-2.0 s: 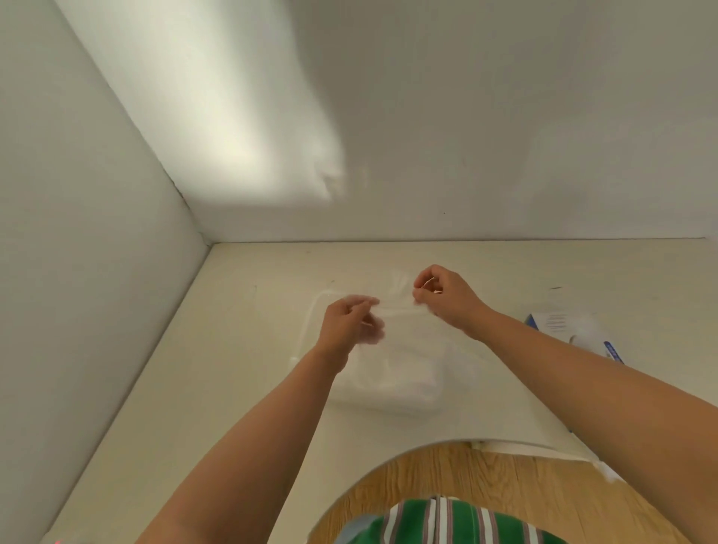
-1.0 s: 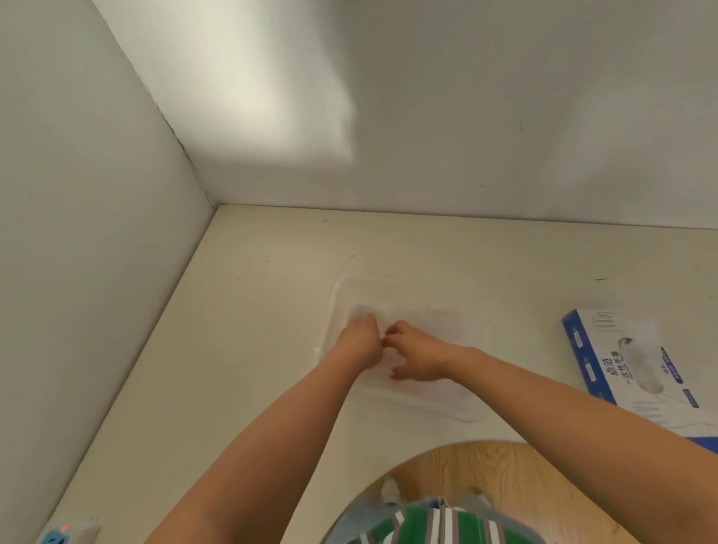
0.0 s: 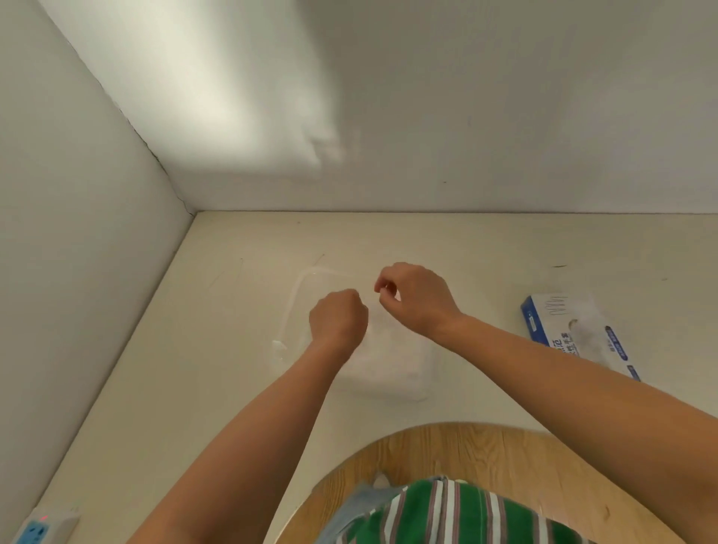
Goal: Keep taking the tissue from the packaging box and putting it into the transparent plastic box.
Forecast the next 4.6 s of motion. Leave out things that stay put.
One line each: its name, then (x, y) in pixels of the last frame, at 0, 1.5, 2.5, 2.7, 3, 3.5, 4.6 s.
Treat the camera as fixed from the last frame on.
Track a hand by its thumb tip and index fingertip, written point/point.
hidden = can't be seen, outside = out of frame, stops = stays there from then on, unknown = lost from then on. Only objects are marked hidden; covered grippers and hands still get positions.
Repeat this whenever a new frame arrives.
thin translucent plastic glove: hidden (591, 329) (384, 322) (356, 321) (346, 341) (363, 346) hidden
left hand: (349, 301)/(352, 311) (589, 285)/(568, 308) (348, 302)/(336, 312) (322, 315)/(319, 323) (321, 324)/(319, 327) (341, 331)/(344, 314) (362, 291)/(364, 295)
right hand: (385, 285)/(377, 286) (586, 318)/(591, 308) (391, 289)/(395, 275) (364, 295)/(368, 269) (349, 326)/(343, 301) (357, 356)/(353, 323) (396, 298)/(382, 294)

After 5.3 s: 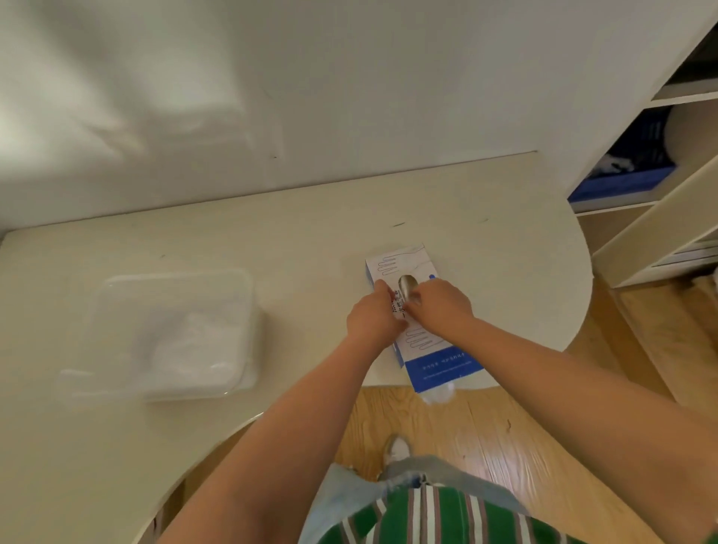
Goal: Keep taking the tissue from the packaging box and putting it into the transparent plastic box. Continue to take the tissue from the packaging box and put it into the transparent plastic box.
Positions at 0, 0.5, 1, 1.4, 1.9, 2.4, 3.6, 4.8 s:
thin translucent plastic glove: hidden (411, 295) (424, 282) (404, 248) (271, 298) (171, 328) (199, 346) hidden
left hand: (403, 319)/(388, 297) (400, 321)/(384, 297) (402, 322)/(383, 297) (355, 270)/(373, 271) (238, 263)/(228, 285) (118, 315)/(120, 321) (181, 357)/(180, 324) (383, 307)/(378, 291)
right hand: (407, 286)/(419, 311) (396, 286)/(415, 286) (423, 253)/(443, 267) (422, 221)/(408, 222) (267, 253)/(274, 246) (145, 280)/(145, 257) (205, 372)/(202, 310) (397, 295)/(401, 299)

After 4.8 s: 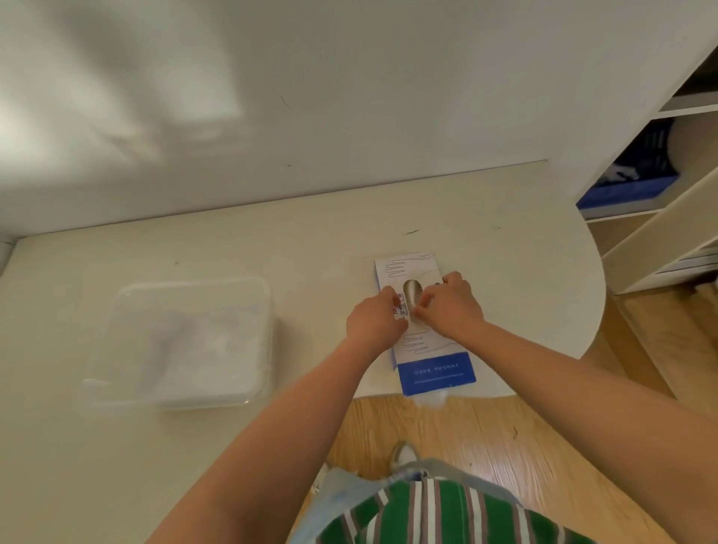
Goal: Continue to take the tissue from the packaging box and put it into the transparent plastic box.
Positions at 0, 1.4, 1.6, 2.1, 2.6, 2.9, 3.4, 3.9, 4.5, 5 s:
thin translucent plastic glove: hidden (404, 287) (374, 283) (294, 287) (196, 329) (191, 339) (206, 350) (220, 349) hidden hidden
left hand: (401, 315)/(395, 299) (354, 235)/(369, 260) (353, 267)/(353, 272) (286, 275)/(287, 276) (126, 285)/(177, 300) (140, 308)/(152, 310) (163, 326)/(163, 298) (208, 370)/(188, 325) (185, 343)/(192, 339) (349, 281)/(347, 281)
right hand: (414, 303)/(417, 307) (411, 267)/(399, 236) (384, 276)/(369, 236) (298, 264)/(307, 238) (202, 306)/(216, 286) (189, 311)/(198, 274) (207, 365)/(195, 325) (232, 367)/(233, 312) (212, 336)/(217, 324) (386, 272)/(385, 278)

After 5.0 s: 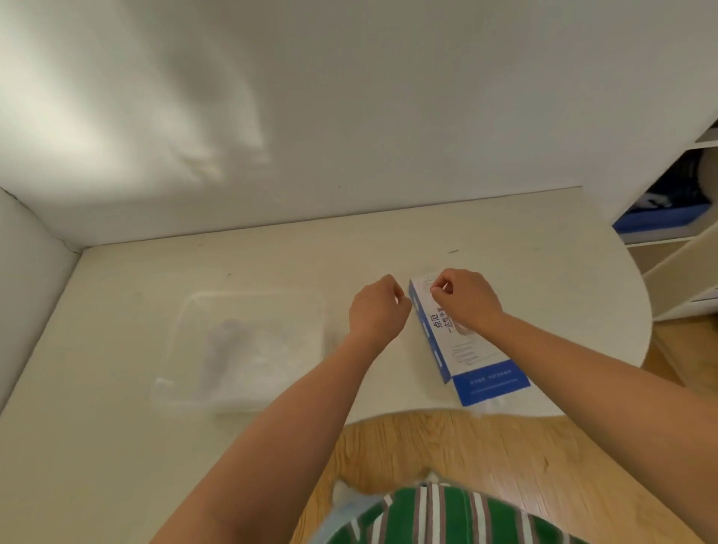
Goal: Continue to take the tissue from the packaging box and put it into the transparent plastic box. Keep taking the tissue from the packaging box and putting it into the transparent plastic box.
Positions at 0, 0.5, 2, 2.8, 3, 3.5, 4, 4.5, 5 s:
thin translucent plastic glove: hidden hidden (400, 272) (273, 341) (259, 338) (262, 358) (264, 359) (264, 355) hidden
left hand: (402, 294)/(399, 294) (446, 333)/(430, 310) (343, 231)/(384, 251) (247, 302)/(246, 316) (220, 311)/(225, 316) (216, 335)/(225, 313) (256, 382)/(244, 337) (249, 370)/(249, 354) (341, 286)/(341, 294)
right hand: (435, 287)/(434, 293) (452, 312)/(465, 329) (412, 285)/(407, 267) (269, 317)/(266, 293) (246, 305)/(241, 278) (263, 381)/(252, 329) (269, 380)/(267, 325) (269, 372)/(271, 338) (379, 285)/(384, 294)

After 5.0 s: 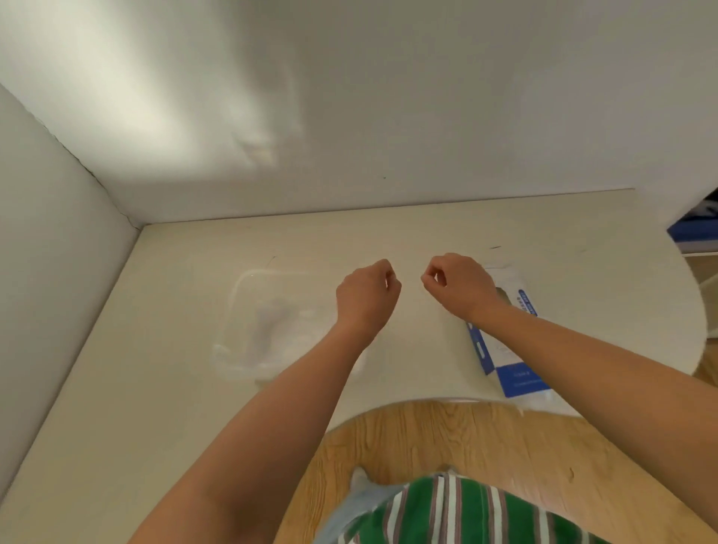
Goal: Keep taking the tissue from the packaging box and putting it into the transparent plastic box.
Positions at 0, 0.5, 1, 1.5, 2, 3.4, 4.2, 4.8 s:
thin translucent plastic glove: hidden hidden (508, 309) (525, 279) (459, 276) (306, 332) (305, 331) hidden
left hand: (389, 271)/(387, 279) (486, 325)/(481, 299) (491, 331)/(481, 295) (490, 333)/(481, 299) (451, 253)/(452, 263) (261, 310)/(268, 290) (310, 353)/(290, 308) (311, 277)/(309, 282)
right hand: (425, 272)/(429, 282) (498, 303)/(506, 325) (503, 288)/(512, 288) (531, 260)/(533, 256) (459, 267)/(466, 245) (309, 349)/(301, 309) (306, 346)/(317, 305) (330, 279)/(326, 286)

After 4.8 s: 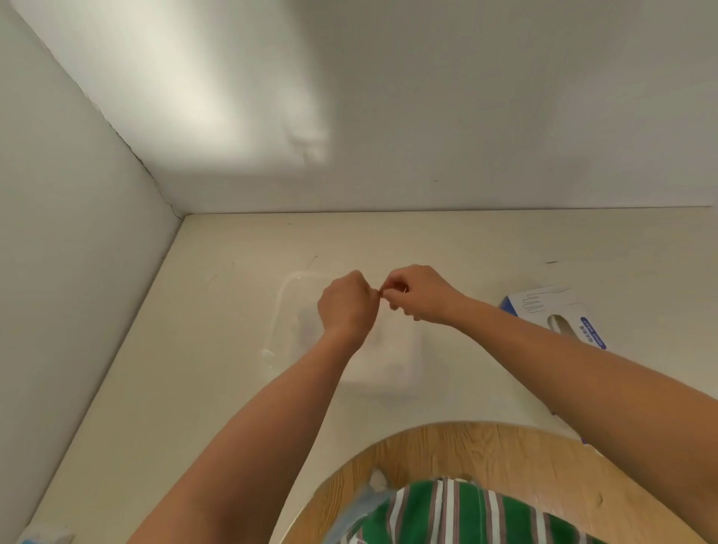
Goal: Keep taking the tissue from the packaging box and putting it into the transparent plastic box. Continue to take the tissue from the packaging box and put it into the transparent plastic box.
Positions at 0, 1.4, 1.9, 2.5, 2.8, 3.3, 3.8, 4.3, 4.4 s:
thin translucent plastic glove: hidden (575, 338) (591, 323) (595, 298) (543, 288) (398, 327) (349, 349) (347, 341) (344, 340)
left hand: (366, 285)/(363, 289) (556, 351)/(537, 327) (555, 353)/(536, 328) (548, 332)/(542, 334) (460, 243)/(512, 272) (348, 293)/(354, 302) (312, 310)/(311, 304) (333, 348)/(329, 316) (341, 355)/(332, 318)
right hand: (388, 290)/(382, 296) (567, 313)/(576, 311) (591, 307)/(616, 314) (635, 270)/(614, 260) (587, 277)/(553, 262) (415, 304)/(413, 291) (352, 366)/(345, 326) (351, 352)/(344, 320) (345, 354)/(342, 318)

